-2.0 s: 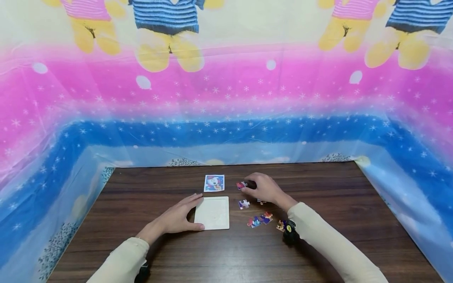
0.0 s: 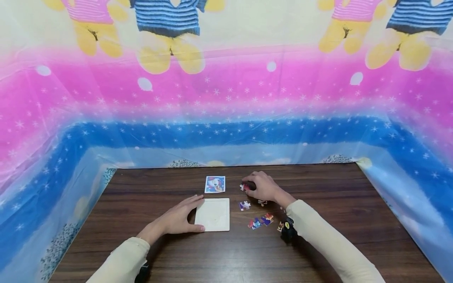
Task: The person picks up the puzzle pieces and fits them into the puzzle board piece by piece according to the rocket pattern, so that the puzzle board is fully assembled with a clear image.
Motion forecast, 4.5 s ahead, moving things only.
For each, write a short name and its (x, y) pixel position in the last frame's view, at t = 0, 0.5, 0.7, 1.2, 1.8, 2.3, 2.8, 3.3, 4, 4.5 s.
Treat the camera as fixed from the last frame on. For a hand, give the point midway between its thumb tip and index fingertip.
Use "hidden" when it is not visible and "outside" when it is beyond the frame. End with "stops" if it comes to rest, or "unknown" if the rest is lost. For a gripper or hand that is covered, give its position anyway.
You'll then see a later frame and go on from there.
red corner puzzle piece: (244, 187) (245, 187) (244, 188) (246, 189) (246, 188) (240, 188) (222, 196) (212, 203) (210, 205) (205, 205)
right hand: (239, 184) (241, 186) (242, 185) (242, 185) (243, 186) (237, 185) (220, 194) (210, 200) (209, 201) (204, 202)

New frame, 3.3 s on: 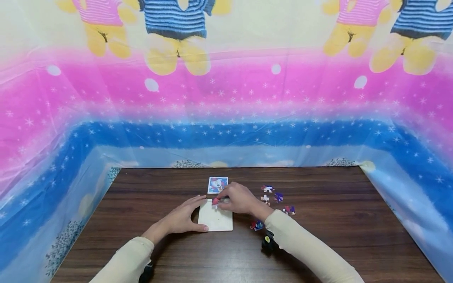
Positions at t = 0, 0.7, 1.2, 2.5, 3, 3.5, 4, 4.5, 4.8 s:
white, red and purple edge puzzle piece: (268, 189) (268, 189) (268, 189) (268, 189) (268, 189) (267, 188) (267, 188) (264, 187) (256, 187)
right hand: (213, 200) (212, 202) (207, 202) (247, 184) (260, 180) (262, 184) (262, 186) (260, 185) (252, 185)

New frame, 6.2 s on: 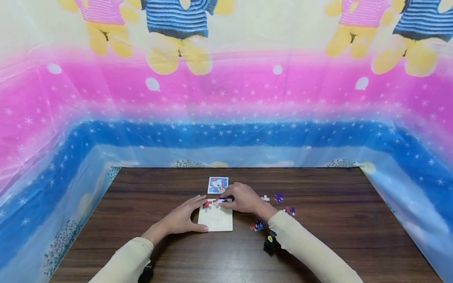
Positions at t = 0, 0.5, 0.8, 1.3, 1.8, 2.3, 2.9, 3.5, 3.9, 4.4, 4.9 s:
right hand: (217, 199) (214, 201) (213, 201) (213, 202) (219, 197) (243, 190) (266, 189) (273, 192) stops

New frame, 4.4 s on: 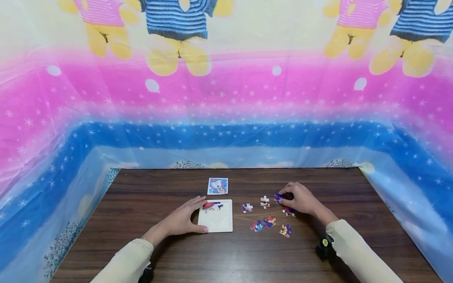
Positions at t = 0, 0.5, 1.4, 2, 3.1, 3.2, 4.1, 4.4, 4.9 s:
dark purple corner puzzle piece: (278, 197) (276, 196) (239, 200) (228, 204) stops
right hand: (272, 195) (270, 194) (235, 198) (224, 201) (221, 202) (221, 202) (232, 192) (241, 194) (244, 201)

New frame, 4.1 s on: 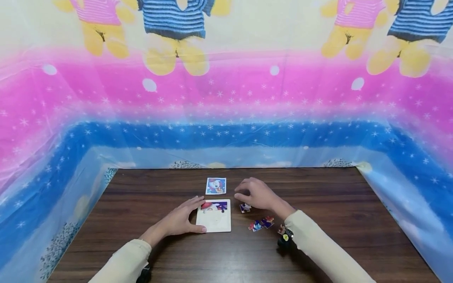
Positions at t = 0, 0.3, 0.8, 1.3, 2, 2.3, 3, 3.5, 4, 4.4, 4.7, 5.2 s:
lavender and white edge puzzle piece: (245, 208) (245, 208) (246, 207) (245, 207) (240, 204) (231, 205) (212, 211) (206, 213) stops
right hand: (230, 192) (239, 194) (242, 200) (241, 203) (236, 201) (228, 203) (210, 209) (204, 210) (204, 210) (203, 211) (203, 211) (211, 205)

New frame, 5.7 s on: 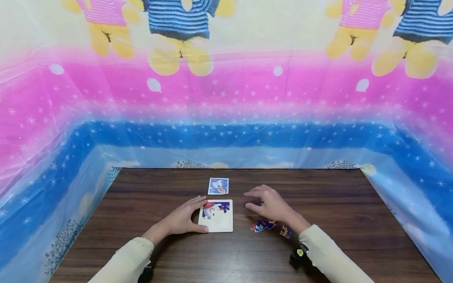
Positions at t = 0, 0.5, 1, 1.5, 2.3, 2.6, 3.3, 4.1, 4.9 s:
white and orange center puzzle piece: (265, 202) (265, 202) (265, 202) (265, 203) (256, 200) (246, 202) (222, 212) (216, 214) (215, 213)
right hand: (240, 197) (257, 197) (260, 200) (260, 201) (252, 197) (243, 199) (221, 206) (214, 211) (214, 209)

